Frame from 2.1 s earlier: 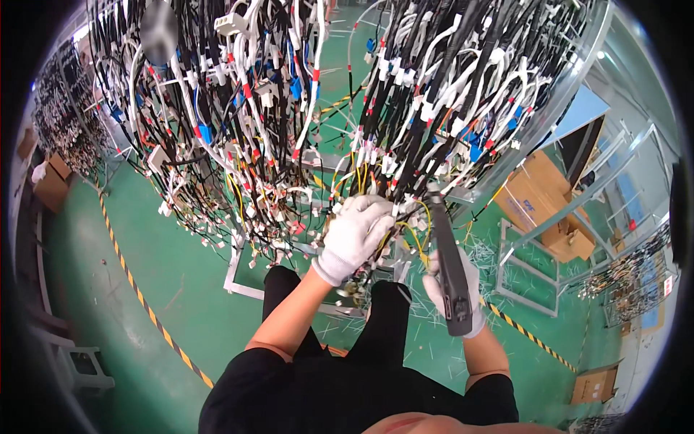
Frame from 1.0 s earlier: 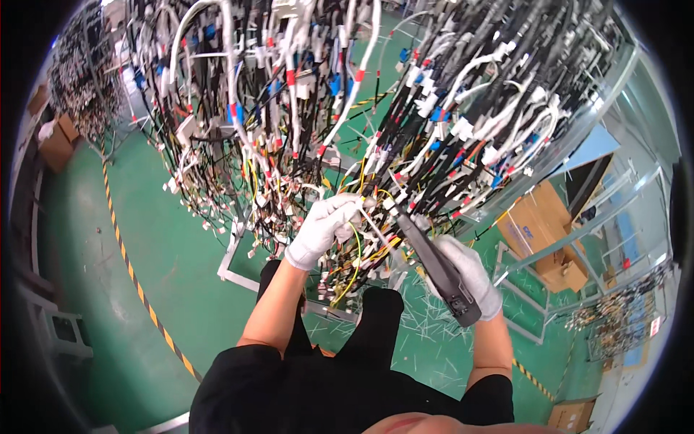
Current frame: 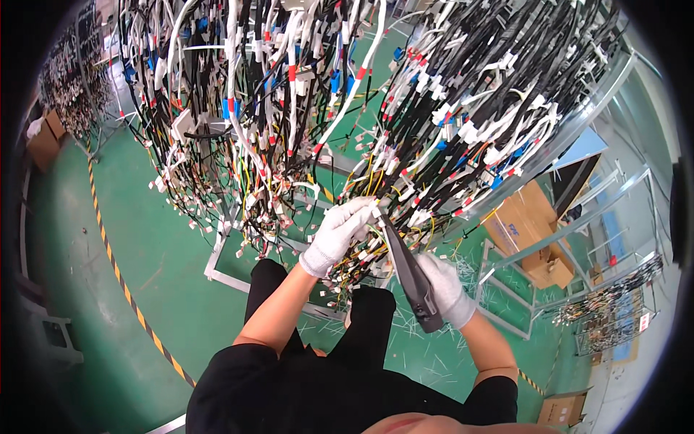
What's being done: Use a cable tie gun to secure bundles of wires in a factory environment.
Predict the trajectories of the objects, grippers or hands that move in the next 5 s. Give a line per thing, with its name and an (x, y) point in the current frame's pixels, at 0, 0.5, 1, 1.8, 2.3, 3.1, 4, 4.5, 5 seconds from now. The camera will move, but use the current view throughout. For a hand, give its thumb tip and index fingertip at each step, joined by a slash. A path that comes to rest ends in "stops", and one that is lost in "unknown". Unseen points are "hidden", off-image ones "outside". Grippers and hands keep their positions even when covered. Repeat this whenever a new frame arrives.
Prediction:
black cable tie gun: (410, 277) (415, 283) (427, 281) (430, 271) (425, 264) (432, 265) (423, 290) (441, 298) (408, 287)
bunch of black and white wire harnesses: (418, 163) (420, 159) (419, 153) (440, 153) (425, 162) (439, 170) (425, 176) (432, 172) (431, 182)
left hand: (368, 209)/(378, 203) (381, 225)/(376, 193) (387, 204)/(390, 188) (404, 213)/(395, 193) (384, 236)/(397, 235) (406, 256)/(412, 254) (394, 232)/(400, 213) (396, 217)/(398, 207) (415, 256)/(410, 225)
right hand: (409, 278)/(413, 264) (409, 288)/(418, 272) (412, 280)/(426, 265) (418, 270)/(430, 257) (410, 260)/(425, 246) (420, 266)/(430, 250) (435, 298)/(435, 271) (415, 320)/(415, 309) (417, 294)/(425, 269)

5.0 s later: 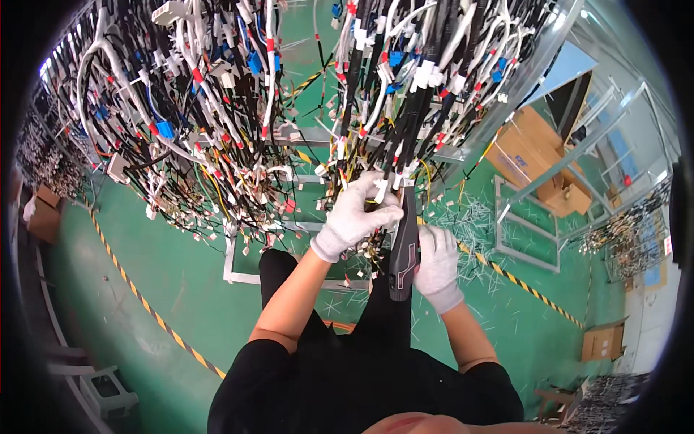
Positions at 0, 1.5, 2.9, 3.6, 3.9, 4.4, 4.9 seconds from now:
black cable tie gun: (404, 247) (440, 228) (430, 256) (445, 246) (457, 254) (456, 277) (437, 288)
bunch of black and white wire harnesses: (396, 130) (402, 126) (393, 125) (391, 111) (391, 111) (389, 95) (385, 108)
left hand: (400, 214)/(389, 182) (376, 230)/(382, 231) (374, 196)/(377, 196) (351, 165)/(292, 141) (417, 246)/(425, 224) (419, 136)/(386, 106) (400, 163)/(379, 145)
right hand: (417, 252)/(418, 225) (412, 237)/(421, 218) (417, 258)/(422, 247) (427, 242)/(441, 229) (437, 254)/(446, 248) (434, 282)/(447, 268) (419, 293)/(432, 273)

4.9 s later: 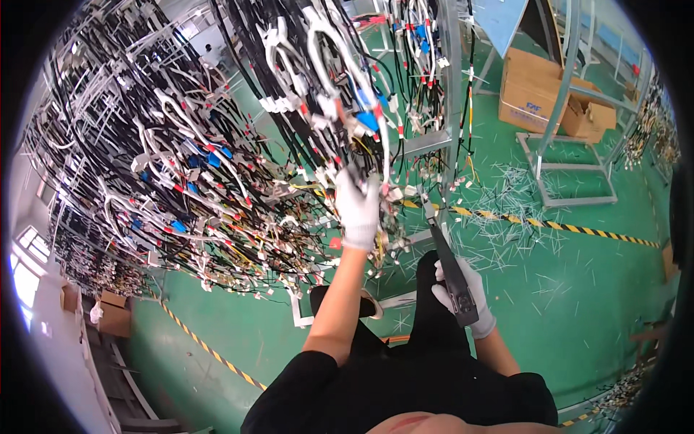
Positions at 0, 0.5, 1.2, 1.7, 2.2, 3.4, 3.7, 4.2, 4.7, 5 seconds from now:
black cable tie gun: (453, 277) (386, 302) (395, 251) (396, 261) (419, 266) (433, 226) (424, 203) (424, 213) (386, 251) (390, 253)
bunch of black and white wire harnesses: (336, 136) (311, 171) (303, 174) (295, 187) (314, 171) (372, 145) (359, 136) (314, 154) (290, 179) (283, 182)
left hand: (374, 175)/(352, 167) (318, 238)/(309, 229) (291, 256)/(309, 245) (303, 256)/(319, 255) (315, 232)/(321, 223) (412, 239)/(390, 206) (336, 167)/(322, 155) (294, 203)/(306, 201) (287, 219)/(302, 199) (287, 221)/(310, 202)
right hand: (437, 287)/(442, 263) (378, 310)/(372, 282) (386, 263)/(370, 233) (399, 267)/(377, 244) (402, 283)/(404, 272) (415, 242)/(411, 222) (413, 217)/(413, 198) (401, 232)/(405, 209) (373, 278)/(366, 238) (381, 265)/(376, 243)

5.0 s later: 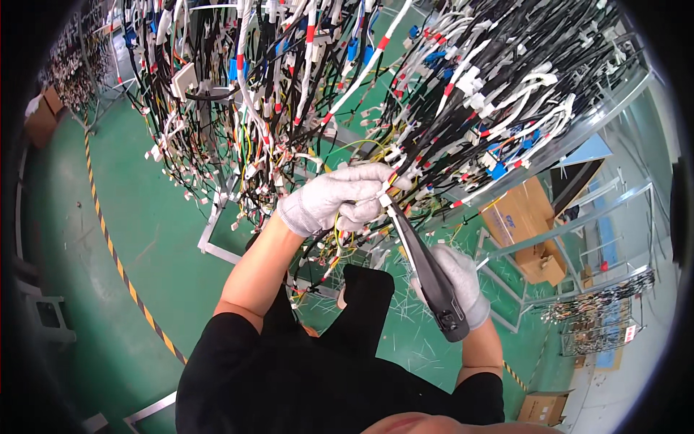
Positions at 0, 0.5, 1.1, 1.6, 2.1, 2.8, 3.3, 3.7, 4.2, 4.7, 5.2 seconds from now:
black cable tie gun: (429, 276) (416, 268) (454, 240) (419, 253) (422, 257) (411, 267) (448, 258) (452, 243) (449, 226) (440, 246) (419, 262)
bunch of black and white wire harnesses: (434, 157) (441, 153) (441, 139) (423, 135) (414, 137) (420, 138) (437, 146) (463, 163) (451, 142) (430, 145) (434, 151)
left hand: (377, 183)/(406, 183) (413, 229)/(417, 183) (399, 125)/(394, 109) (348, 153)/(346, 140) (339, 166)/(350, 183) (362, 173)/(367, 180) (402, 173)/(397, 138) (415, 196)/(422, 187) (399, 156)/(391, 144) (354, 167)/(362, 176) (370, 175)/(376, 184)
right hand: (413, 279)/(423, 259) (420, 271)/(428, 254) (430, 245)/(442, 226) (397, 257)/(410, 239) (393, 276)/(396, 231) (404, 267)/(409, 252) (434, 253)/(452, 231) (432, 245)/(450, 228) (436, 228)/(454, 214) (410, 260)/(418, 226) (407, 263)/(417, 247)

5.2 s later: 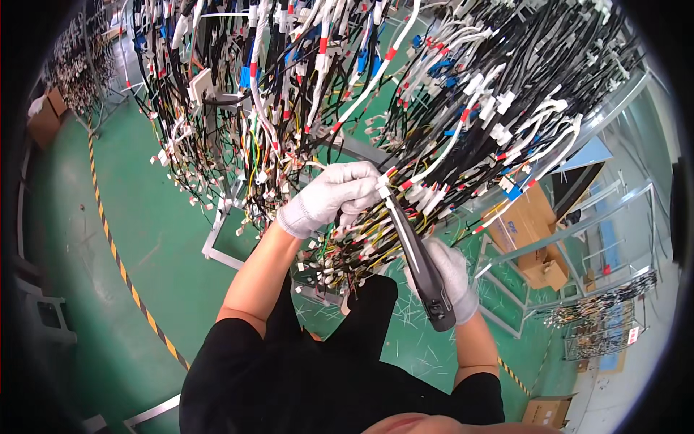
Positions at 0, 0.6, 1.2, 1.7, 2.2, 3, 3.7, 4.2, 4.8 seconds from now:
black cable tie gun: (421, 266) (414, 266) (462, 215) (353, 240) (374, 268) (411, 318) (426, 263) (428, 275) (415, 272)
bunch of black and white wire harnesses: (434, 157) (450, 155) (485, 168) (413, 152) (429, 129) (401, 127) (400, 147) (420, 153) (416, 153)
left hand: (372, 181)/(378, 190) (394, 217)/(394, 194) (450, 234)/(471, 215) (375, 126)/(382, 123) (450, 191)/(448, 172) (386, 178)/(385, 154) (369, 190)/(353, 209) (394, 191)/(381, 214) (397, 192)/(394, 207)
right hand: (408, 266)/(418, 251) (416, 271)/(429, 243) (447, 213)/(446, 208) (344, 252)/(364, 240) (329, 214)/(344, 205) (400, 329)/(395, 311) (411, 273)/(417, 243) (412, 273)/(421, 261) (412, 271)/(419, 252)

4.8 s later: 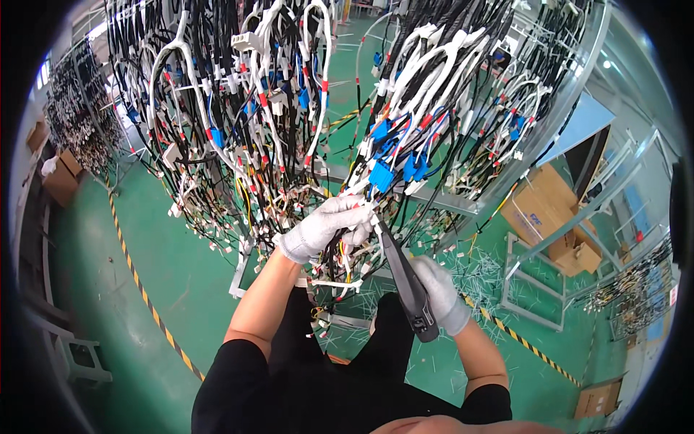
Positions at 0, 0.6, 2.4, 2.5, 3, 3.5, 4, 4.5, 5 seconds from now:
black cable tie gun: (407, 284) (412, 275) (422, 316) (424, 317) (406, 325) (399, 331) (414, 331) (392, 328) (382, 330)
bunch of black and white wire harnesses: (396, 168) (395, 164) (409, 189) (409, 189) (409, 189) (415, 203) (419, 219) (393, 224) (389, 205)
left hand: (367, 210)/(369, 225) (362, 218)/(367, 208) (352, 281)/(353, 259) (343, 259)/(341, 239) (329, 240)/(329, 233) (374, 276)/(369, 262) (368, 293)/(372, 300) (343, 321)/(319, 287) (305, 291)/(301, 284)
right hand: (404, 284)/(406, 264) (406, 279)/(411, 262) (399, 319)/(411, 307) (403, 321)/(413, 308) (388, 330)/(396, 316) (383, 338)/(391, 324) (395, 337)/(403, 323) (374, 336)/(381, 321) (365, 338)/(372, 324)

